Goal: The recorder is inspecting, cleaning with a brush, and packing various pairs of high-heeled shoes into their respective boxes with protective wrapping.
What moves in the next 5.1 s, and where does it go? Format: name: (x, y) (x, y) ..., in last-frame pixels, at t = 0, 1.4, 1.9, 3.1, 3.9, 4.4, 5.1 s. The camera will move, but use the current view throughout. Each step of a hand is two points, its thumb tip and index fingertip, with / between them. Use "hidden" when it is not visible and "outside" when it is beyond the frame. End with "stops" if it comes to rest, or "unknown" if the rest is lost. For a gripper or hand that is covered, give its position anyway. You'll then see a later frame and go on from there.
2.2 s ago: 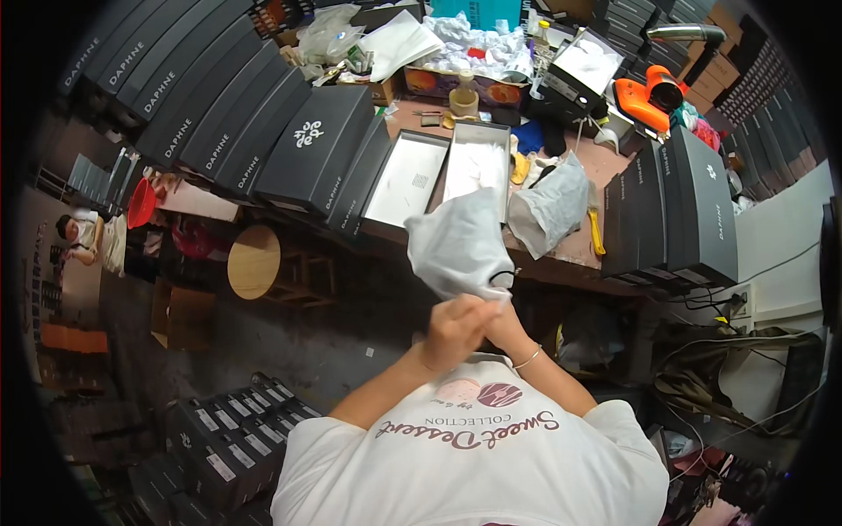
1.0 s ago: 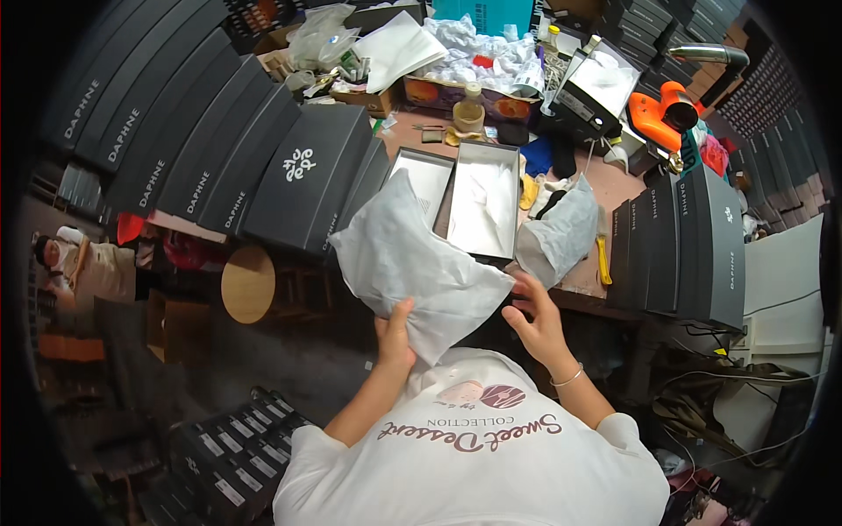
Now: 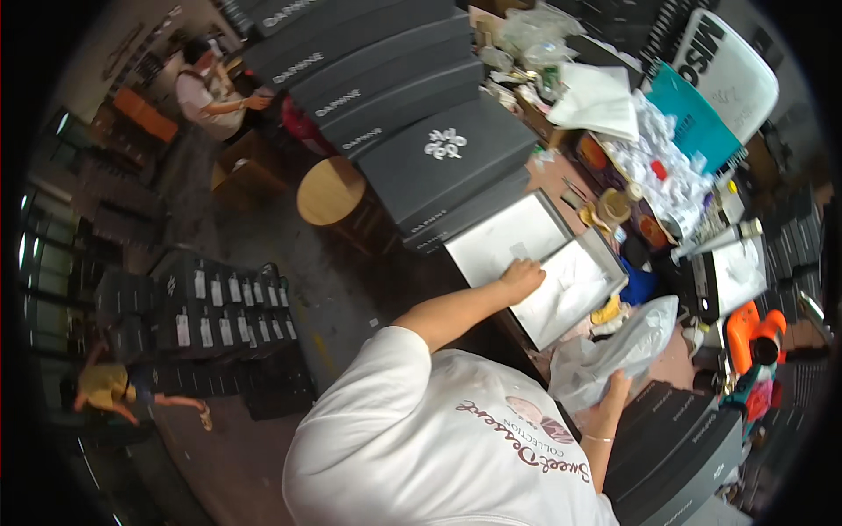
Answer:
shoe in white dust bag: (616, 352) (614, 344) (592, 317) (689, 377) (636, 312) (546, 295) (648, 384)
translucent tissue paper sheet: (566, 289) (591, 298) (582, 300) (587, 291) (559, 241) (581, 294) (573, 291)
left hand: (534, 280)/(531, 280) (567, 356)/(587, 307) (558, 324)/(564, 292) (486, 223)/(487, 225) (496, 216)/(502, 221) (512, 272)/(515, 223) (527, 213)/(519, 217)
right hand: (617, 365)/(617, 346) (613, 352)/(600, 335) (597, 326)/(590, 315) (673, 387)/(682, 384) (639, 302)/(634, 299) (539, 298)/(539, 298) (630, 403)/(633, 385)

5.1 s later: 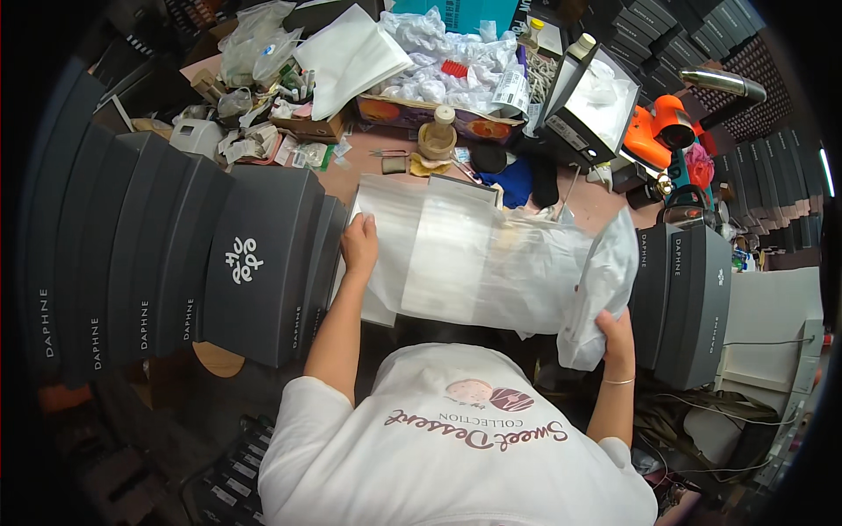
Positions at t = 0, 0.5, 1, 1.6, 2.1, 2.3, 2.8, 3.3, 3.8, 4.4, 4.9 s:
shoe in white dust bag: (603, 287) (440, 239) (437, 241) (453, 251) (453, 251) (453, 251) (453, 251) (453, 251) hidden hidden hidden
shoe in white dust bag: (546, 270) (546, 270) (546, 270) (546, 270) (546, 270) (564, 258) (546, 236) (425, 320) (449, 253) (458, 255) hidden
translucent tissue paper sheet: (467, 259) (471, 247) (470, 253) (508, 260) (483, 262) (483, 262) (483, 262) (483, 262) (483, 262) (456, 259) hidden
dark gray shoebox lid with white logo: (375, 256) (375, 256) (375, 256) (375, 256) (375, 256) (375, 256) (375, 256) (375, 256) (375, 256) (377, 252) (471, 265)
left hand: (371, 216)/(368, 224) (381, 206)/(378, 217) (391, 210)/(400, 216) (448, 264)/(446, 234) (444, 283)/(437, 246) (455, 273)/(452, 248) (499, 263)/(537, 265) (397, 311)/(376, 256) (467, 258)/(443, 243) (406, 307)/(397, 289) (400, 331)/(412, 321)
right hand: (598, 314)/(588, 287) (425, 263)/(439, 254) (424, 282)/(443, 266) (582, 255)/(578, 251) (524, 289)/(522, 283) (579, 269)/(579, 259) (521, 340)/(487, 337) (478, 372)/(478, 316) (460, 299)/(471, 272) (435, 290)/(442, 240) (515, 271)/(512, 245)

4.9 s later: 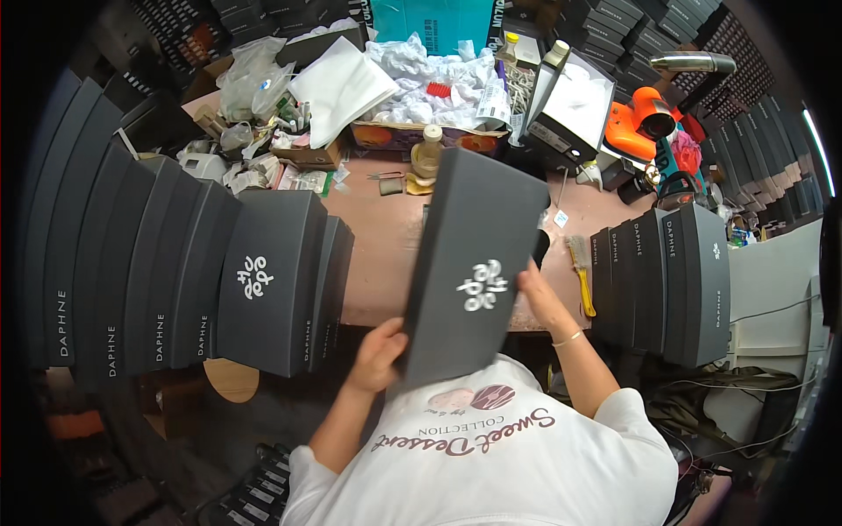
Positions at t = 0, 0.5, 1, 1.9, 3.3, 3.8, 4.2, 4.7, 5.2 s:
gray shoebox base with white interior: (454, 270) (453, 275) (664, 274) (730, 281) stops
dark gray shoebox lid with white logo: (471, 267) (456, 264) (669, 262) (741, 271) stops
dark gray shoebox lid with white logo: (267, 279) (267, 279) (267, 279) (267, 279) (444, 263) (321, 167) (286, 246) (282, 253) (282, 253)
gray shoebox base with paper lining: hidden hidden hidden hidden (445, 323) (442, 277) stops
pink strappy high-heeled shoe: hidden hidden hidden hidden hidden (466, 265) (462, 261) (431, 273) (370, 251)
pink strappy high-heeled shoe: hidden hidden hidden hidden hidden (445, 300) (445, 300) (445, 300) (446, 259)
left hand: (408, 335)/(420, 325) (421, 277)/(427, 277) (565, 272)/(584, 253) (654, 355)/(689, 325) (419, 306)/(413, 295) (324, 277)/(315, 268) (325, 292)/(311, 267) (433, 271)/(437, 252) (371, 261)/(358, 253)
right hand: (514, 271)/(511, 248) (473, 248)/(484, 255) (642, 394)/(692, 332) (764, 289)/(765, 277) (477, 309)/(471, 303) (507, 254)/(508, 244) (466, 262)/(467, 251) (463, 255)/(465, 233) (447, 302)/(448, 295)

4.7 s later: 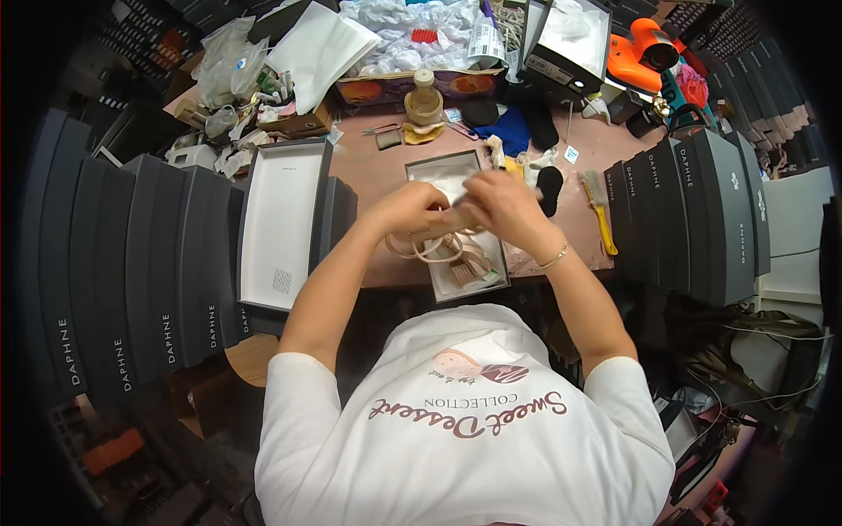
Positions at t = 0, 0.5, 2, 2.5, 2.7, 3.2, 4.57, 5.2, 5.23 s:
pink strappy high-heeled shoe: (441, 224) (376, 211) (397, 220) (395, 229) (394, 231) (397, 247) (403, 235) (403, 218) (403, 217)
pink strappy high-heeled shoe: (460, 260) (454, 206) (517, 201) stops
left hand: (443, 221)/(446, 201) (378, 221)/(364, 214) (400, 233)/(379, 222) (402, 252)/(382, 245) (400, 254)/(380, 248) (403, 272)/(381, 262) (408, 258)/(388, 252) (410, 245)/(391, 235) (410, 244)/(391, 235)
right hand: (473, 200)/(472, 176) (462, 252)/(462, 245) (486, 103)/(478, 97) (462, 67)/(442, 57) (455, 75)/(440, 55) (461, 67)/(450, 55) (396, 77)/(394, 78) (398, 84)/(400, 81) (397, 84)/(399, 82)

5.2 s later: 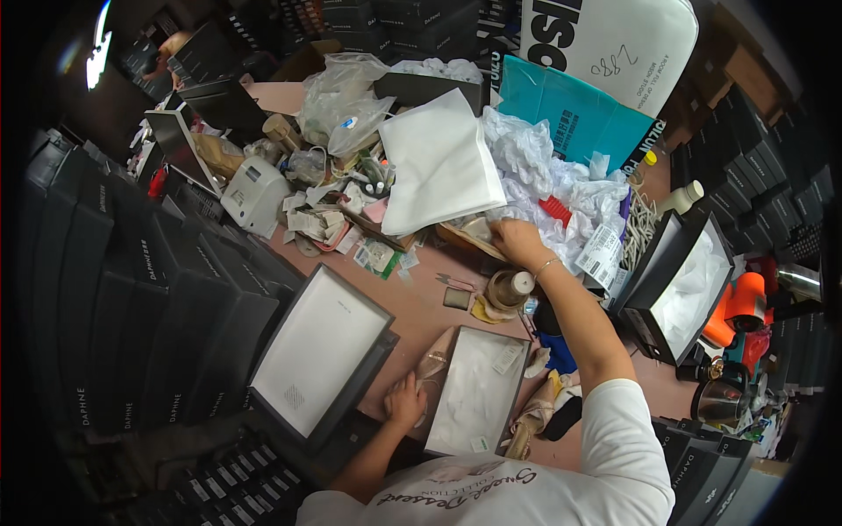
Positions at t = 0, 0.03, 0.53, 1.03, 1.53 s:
right hand: (495, 238)/(499, 233) (494, 236)/(497, 233) (491, 238)/(489, 238) (484, 233)/(490, 231) (546, 231)/(527, 236)

